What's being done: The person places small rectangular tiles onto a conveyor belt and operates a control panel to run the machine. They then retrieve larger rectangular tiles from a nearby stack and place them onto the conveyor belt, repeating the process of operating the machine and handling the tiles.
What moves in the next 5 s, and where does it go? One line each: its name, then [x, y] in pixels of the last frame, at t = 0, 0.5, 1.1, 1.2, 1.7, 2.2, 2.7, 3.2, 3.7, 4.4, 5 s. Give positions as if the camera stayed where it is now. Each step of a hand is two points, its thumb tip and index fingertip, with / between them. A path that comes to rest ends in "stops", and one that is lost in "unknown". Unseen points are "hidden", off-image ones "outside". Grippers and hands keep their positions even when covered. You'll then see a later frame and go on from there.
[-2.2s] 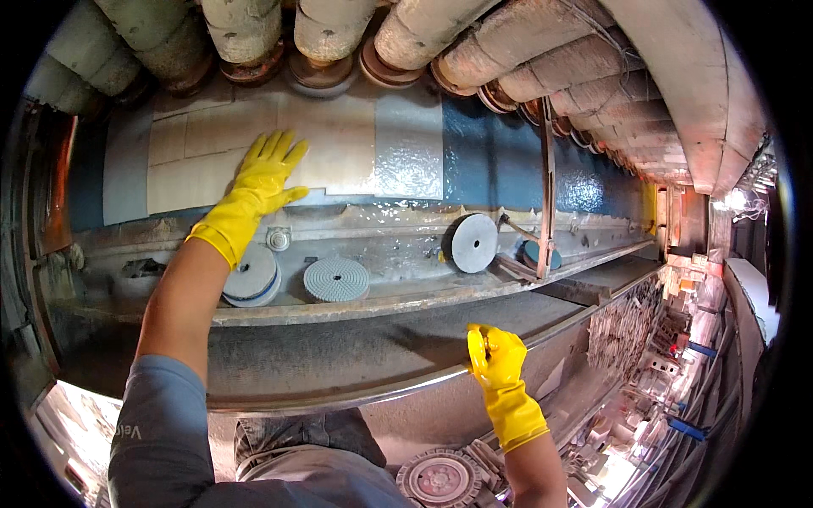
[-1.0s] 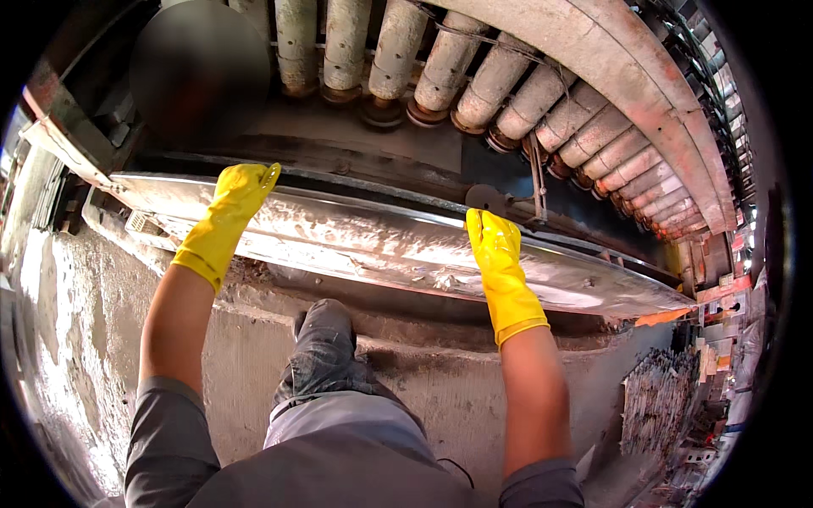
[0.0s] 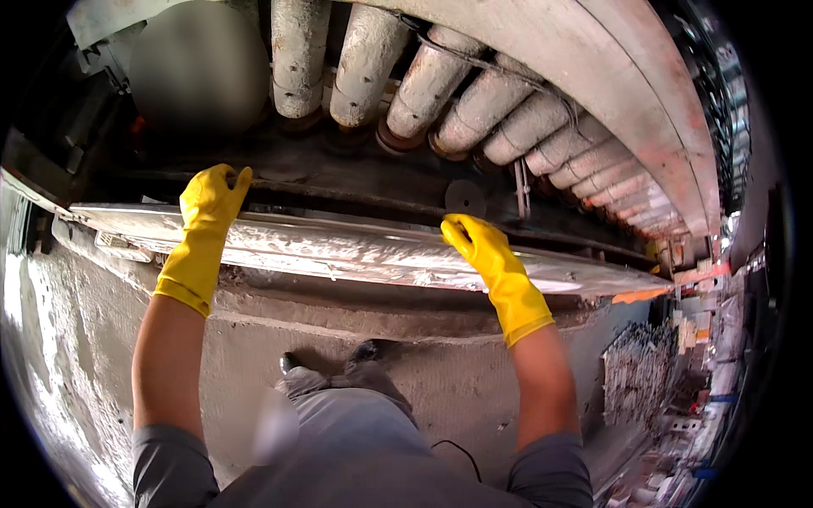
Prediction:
long hinged metal splash guard: [349, 248] [340, 231] [325, 276] [328, 282] [331, 291] [330, 328] [329, 341] [324, 350] [316, 343] [309, 320] [294, 300]
left hand: [249, 171]/[230, 176] [239, 170]/[225, 171] [226, 230]/[214, 220] [221, 238]/[213, 225] [220, 252]/[211, 240] [219, 292]/[208, 281] [220, 309]/[209, 299] [223, 319]/[211, 308] [222, 306]/[207, 296] [223, 276]/[205, 267] [257, 244]/[239, 230]
right hand: [446, 227]/[451, 221] [404, 191]/[406, 173] [378, 181]/[387, 143] [377, 184]/[386, 146] [376, 189]/[386, 155] [374, 212]/[384, 176] [374, 221]/[383, 187] [373, 225]/[384, 192] [373, 218]/[384, 184] [391, 225]/[396, 190] [421, 280]/[428, 268]

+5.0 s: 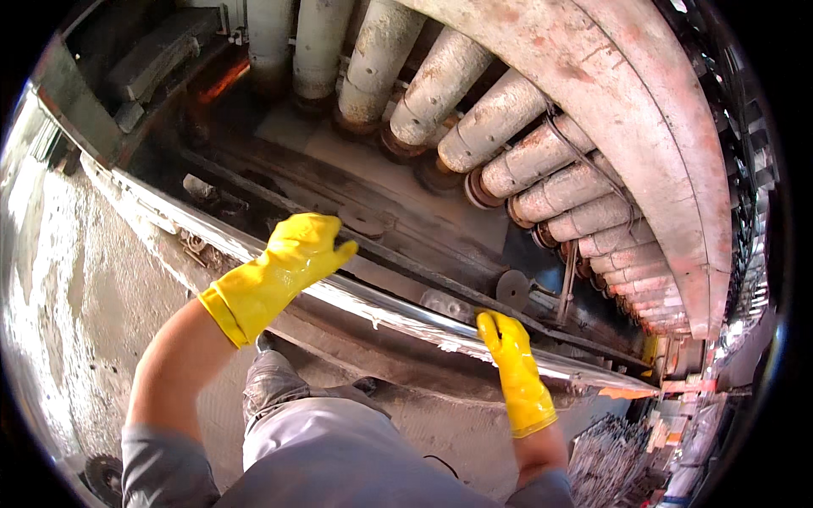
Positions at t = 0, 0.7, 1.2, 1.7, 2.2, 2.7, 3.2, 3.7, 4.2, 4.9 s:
long hinged metal splash guard: [368, 309] [333, 276] [343, 266] [335, 286] [328, 303] [325, 317] [340, 340] [376, 347] [378, 347] [334, 337]
left hand: [353, 249]/[333, 228] [292, 146]/[282, 128] [296, 148]/[273, 139] [288, 152]/[287, 132] [277, 167]/[280, 143] [272, 179]/[277, 154] [278, 194]/[276, 174] [427, 237]/[421, 206] [425, 220]/[420, 200] [284, 178]/[272, 145]
right hand: [481, 320]/[485, 311] [499, 288]/[500, 292] [500, 278]/[501, 282] [492, 303]/[493, 306] [488, 323]/[488, 324] [482, 337]/[482, 337] [474, 355]/[475, 357] [467, 358]/[476, 353] [466, 357]/[476, 352] [475, 355]/[477, 353]

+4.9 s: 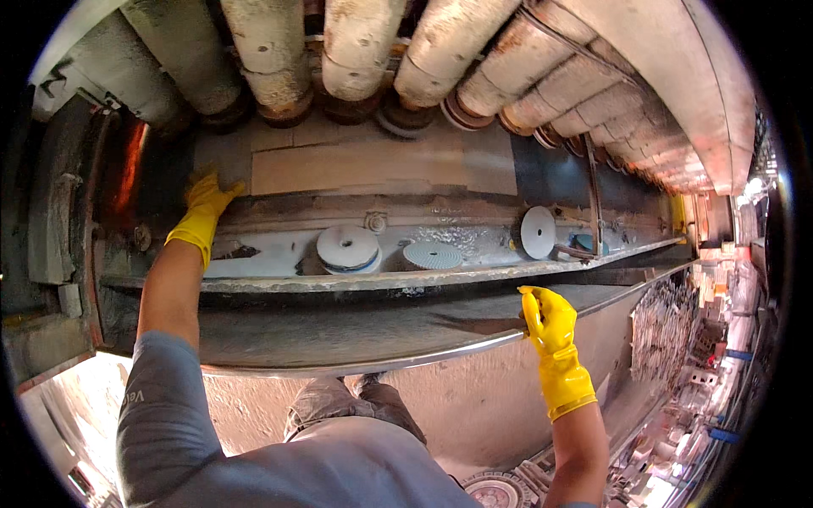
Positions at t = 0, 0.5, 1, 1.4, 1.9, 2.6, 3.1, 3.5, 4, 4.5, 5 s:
long hinged metal splash guard: [368, 337] [363, 325] [365, 311] [358, 279] [369, 251] [375, 298] [357, 321] [361, 340] [354, 346] [333, 347] [335, 345]
left hand: [240, 189]/[212, 162] [237, 180]/[214, 157] [246, 192]/[230, 161] [246, 184]/[230, 152] [242, 185]/[227, 153] [247, 161]/[224, 155] [244, 172]/[226, 155] [242, 186]/[226, 166] [247, 196]/[231, 172] [240, 191]/[228, 160] [244, 194]/[231, 162]
right hand: [525, 297]/[526, 292] [526, 282]/[528, 282] [529, 264]/[531, 263] [523, 237]/[531, 240] [519, 212]/[527, 217] [523, 255]/[529, 254] [529, 277]/[531, 271] [527, 298]/[530, 290] [513, 299]/[514, 296] stops

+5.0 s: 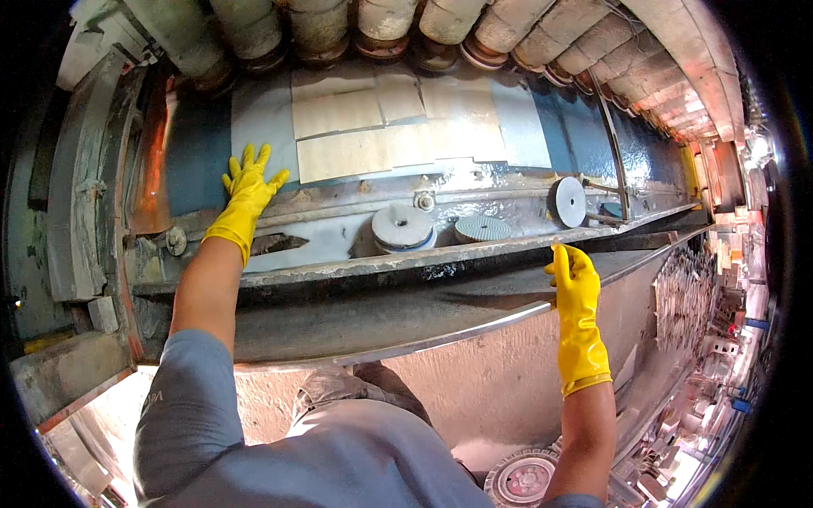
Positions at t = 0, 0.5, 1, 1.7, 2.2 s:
long hinged metal splash guard: [394, 315] [390, 322] [394, 316] [407, 308] [431, 303]
left hand: [283, 177]/[265, 148] [284, 175]/[270, 146] [279, 177]/[269, 152] [277, 172]/[266, 160] [285, 190]/[258, 175]

